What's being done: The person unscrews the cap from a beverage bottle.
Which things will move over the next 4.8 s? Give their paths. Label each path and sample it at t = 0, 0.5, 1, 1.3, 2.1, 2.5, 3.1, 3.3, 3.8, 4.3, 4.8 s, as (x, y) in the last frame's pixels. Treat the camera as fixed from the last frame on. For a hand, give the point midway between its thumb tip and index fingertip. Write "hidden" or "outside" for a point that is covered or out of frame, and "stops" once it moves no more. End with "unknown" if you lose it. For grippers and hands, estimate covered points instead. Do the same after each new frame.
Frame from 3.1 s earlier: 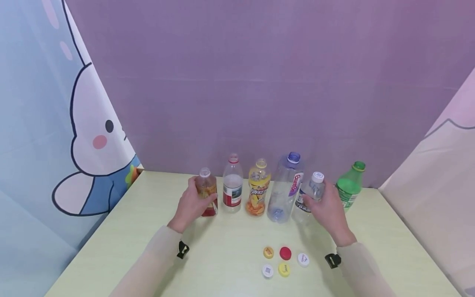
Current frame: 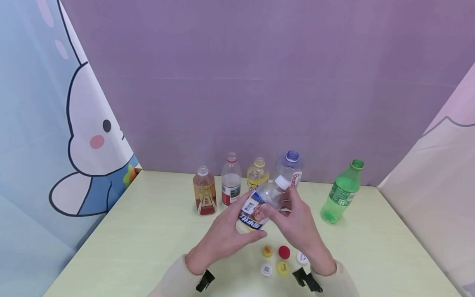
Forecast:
clear bottle with blue portrait label: (259, 207) (258, 211) (260, 216) (259, 217) (256, 216) stops
white bottle cap with blue print: (282, 182) (284, 188) (289, 196) (288, 198) (285, 200) (283, 202) stops
left hand: (258, 210) (256, 212) (257, 219) (256, 219) (253, 218) (250, 218) stops
right hand: (267, 197) (279, 195) (286, 200) (285, 201) (280, 202) stops

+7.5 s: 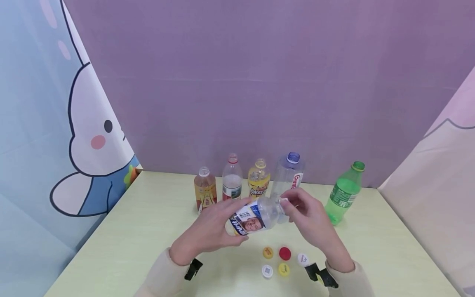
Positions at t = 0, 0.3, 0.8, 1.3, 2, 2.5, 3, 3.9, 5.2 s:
clear bottle with blue portrait label: (252, 216) (251, 215) (251, 215) (252, 215) (252, 215) (251, 215) (251, 215) (250, 213) (246, 207)
white bottle cap with blue print: (284, 202) (283, 201) (284, 201) (284, 202) (283, 202) (284, 201) (284, 202) (289, 199) (296, 261)
left hand: (248, 220) (248, 218) (248, 218) (248, 219) (248, 218) (248, 218) (248, 218) (247, 216) (244, 211)
right hand: (280, 201) (280, 202) (280, 202) (280, 202) (281, 202) (281, 202) (282, 202) (286, 200) (292, 265)

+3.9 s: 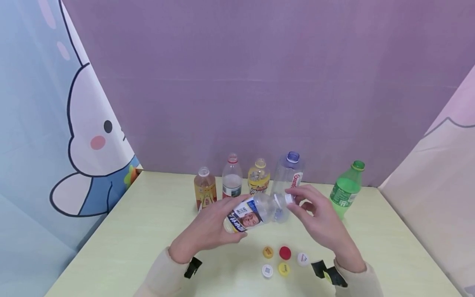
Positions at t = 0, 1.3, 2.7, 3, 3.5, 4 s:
clear bottle with blue portrait label: (250, 213) (246, 207) (260, 217) (266, 224) (278, 228) (314, 207)
white bottle cap with blue print: (289, 199) (296, 260) (297, 274) stops
left hand: (247, 216) (244, 211) (259, 220) (265, 228) (270, 236) (260, 257)
right hand: (285, 200) (292, 264) (272, 221) (267, 219) (283, 220) (318, 201)

